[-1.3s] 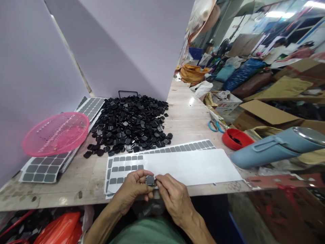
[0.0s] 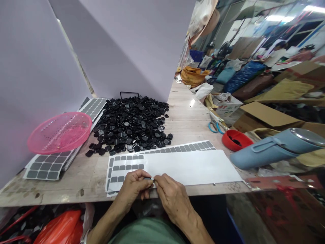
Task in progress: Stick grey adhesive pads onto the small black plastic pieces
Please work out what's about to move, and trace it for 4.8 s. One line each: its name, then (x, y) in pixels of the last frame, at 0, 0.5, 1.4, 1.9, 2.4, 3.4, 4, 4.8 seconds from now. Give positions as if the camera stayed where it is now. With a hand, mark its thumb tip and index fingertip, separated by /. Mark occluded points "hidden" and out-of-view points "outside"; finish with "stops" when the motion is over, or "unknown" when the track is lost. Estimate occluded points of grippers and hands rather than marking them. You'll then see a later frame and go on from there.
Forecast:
small black plastic piece: (152, 182) (138, 173) hidden hidden hidden hidden hidden hidden
grey adhesive pad: (143, 176) (138, 172) hidden hidden hidden hidden hidden hidden
small black plastic piece: hidden hidden hidden hidden hidden (116, 165) (143, 186) (143, 182)
grey adhesive pad: (141, 166) (141, 166) (141, 166) (140, 166) (147, 168) hidden (144, 202) (149, 203)
left hand: (152, 178)/(149, 176) (128, 160)/(140, 165) (134, 174)/(136, 175) (136, 180)/(145, 172) unknown
right hand: (163, 181)/(157, 183) (159, 184)/(154, 172) (154, 166)/(153, 169) (146, 165)/(146, 168) (152, 165)/(155, 171) unknown

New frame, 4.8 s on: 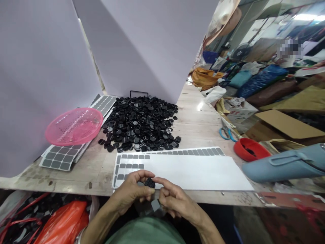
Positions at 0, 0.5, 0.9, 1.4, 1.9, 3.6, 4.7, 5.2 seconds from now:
grey adhesive pad: (155, 205) (156, 204) (160, 197) (156, 184) (154, 185) hidden hidden hidden
small black plastic piece: (102, 142) (102, 142) (102, 142) (102, 142) (102, 142) (102, 142) (102, 142) (116, 149)
grey adhesive pad: (147, 157) (147, 157) (147, 157) (147, 157) (147, 157) hidden (159, 181) (158, 187)
left hand: (155, 191)/(153, 176) (159, 189)/(155, 177) (162, 190)/(157, 178) (163, 193)/(156, 179) (161, 194)/(156, 180) (147, 176)/(158, 167) (132, 193)/(134, 199) (102, 149)/(107, 149)
right hand: (160, 199)/(152, 180) (162, 199)/(154, 184) (168, 194)/(159, 184) (167, 188)/(159, 182) (165, 189)/(157, 185) (152, 154)/(152, 157) (163, 181)/(162, 182) (164, 184)/(162, 188)

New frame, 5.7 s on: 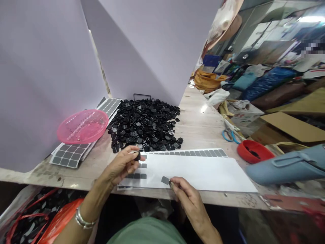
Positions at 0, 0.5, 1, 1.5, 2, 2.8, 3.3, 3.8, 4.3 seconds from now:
small black plastic piece: (137, 156) (163, 185) (161, 186) (161, 183) hidden hidden hidden hidden hidden
small black plastic piece: hidden hidden hidden hidden hidden hidden hidden (148, 169) (158, 182)
grey adhesive pad: (143, 176) (143, 176) (143, 176) (143, 176) (143, 176) (143, 185) (154, 188) (159, 190) (158, 205)
left hand: (140, 154)/(138, 152) (167, 193)/(165, 180) (166, 194)/(165, 180) (165, 185)/(163, 180) (143, 158)/(142, 158) (141, 155)/(139, 158) (119, 150)/(117, 150) (149, 162)/(149, 162) (165, 191)/(164, 178)
right hand: (174, 184)/(169, 183) (178, 187)/(172, 183) (173, 189)/(166, 186) (170, 189)/(162, 186) (164, 176)/(161, 179) (149, 182)/(151, 186) (160, 186)/(161, 192) (165, 188)/(158, 174) (168, 203)/(157, 183)

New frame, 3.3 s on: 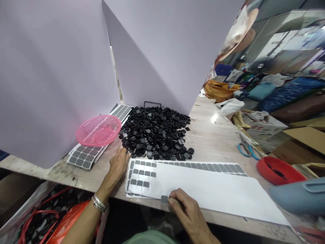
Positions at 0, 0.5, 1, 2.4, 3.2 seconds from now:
small black plastic piece: hidden (160, 179) (169, 193) (170, 194) (167, 189)
grey adhesive pad: (165, 199) (171, 202) (169, 220) (170, 192) (167, 188)
left hand: (130, 155)/(127, 156) (161, 172)/(160, 171) (177, 205)/(175, 190) (176, 202)/(172, 188) (173, 189)/(169, 188)
right hand: (172, 198)/(172, 205) (178, 201)/(169, 185) (180, 219)/(168, 195) (180, 197)/(174, 191) (176, 195)/(169, 195)

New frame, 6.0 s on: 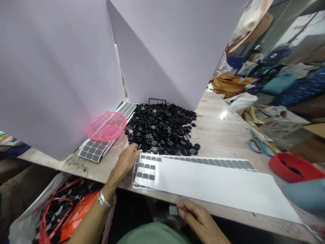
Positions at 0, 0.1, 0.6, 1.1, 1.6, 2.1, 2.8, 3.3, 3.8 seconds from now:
small black plastic piece: hidden hidden hidden hidden (180, 200) (189, 212) (186, 206) (188, 211) (189, 213)
grey adhesive pad: (173, 211) (174, 212) (182, 207) (190, 228) (202, 216) (202, 219) (200, 213) (192, 211) (190, 212)
left hand: (141, 151)/(140, 153) (138, 147)/(137, 146) (139, 145)/(138, 146) unknown
right hand: (180, 209)/(178, 213) (181, 209)/(180, 215) (189, 208)/(187, 213) (196, 228)/(192, 227) (210, 223)/(202, 215) (210, 227)/(200, 216) (207, 221)/(197, 200) (203, 221)/(194, 210) (202, 222)/(192, 213)

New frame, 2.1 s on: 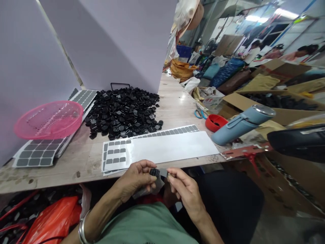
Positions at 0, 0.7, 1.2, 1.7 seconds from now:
grey adhesive pad: (164, 173) (161, 169) (155, 170) (155, 172)
right hand: (169, 176)/(164, 172) (167, 173)/(161, 162) (165, 174)/(158, 170) (164, 175)/(157, 172)

